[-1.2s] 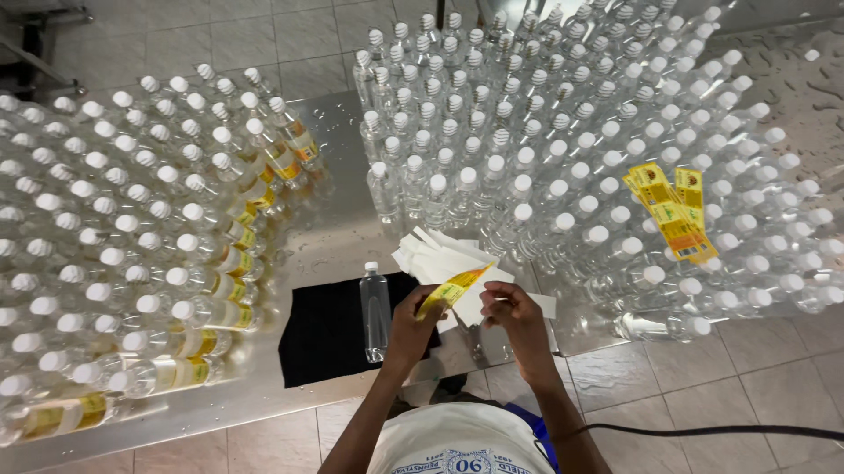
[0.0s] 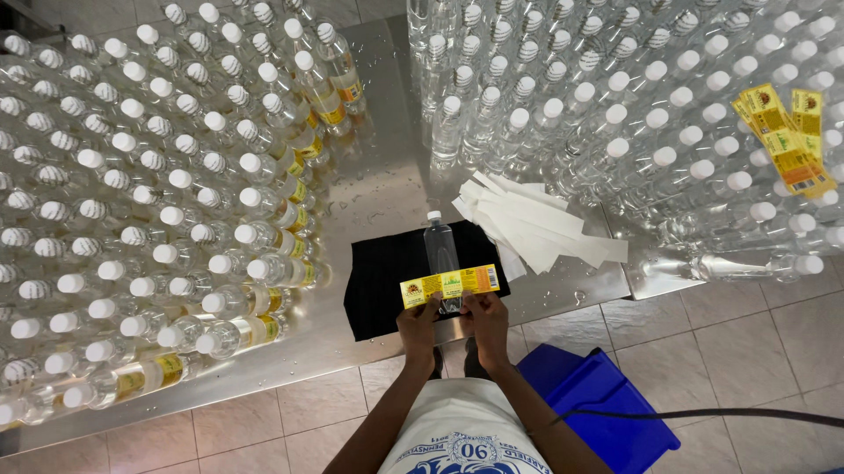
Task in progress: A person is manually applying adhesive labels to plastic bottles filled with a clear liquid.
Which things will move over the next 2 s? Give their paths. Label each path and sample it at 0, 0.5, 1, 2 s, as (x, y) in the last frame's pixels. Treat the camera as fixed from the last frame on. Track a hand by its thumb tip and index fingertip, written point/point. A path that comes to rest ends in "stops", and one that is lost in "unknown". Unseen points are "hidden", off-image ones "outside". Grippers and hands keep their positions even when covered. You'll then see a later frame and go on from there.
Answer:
clear plastic bottle with white cap: (442, 261) (442, 261) (442, 261) (447, 243)
left hand: (441, 289)/(441, 300) (440, 291)/(439, 298) (439, 291)/(438, 299) (439, 289)/(412, 276)
right hand: (467, 289)/(466, 296) (465, 290)/(466, 298) (465, 290)/(466, 299) (451, 289)/(478, 269)

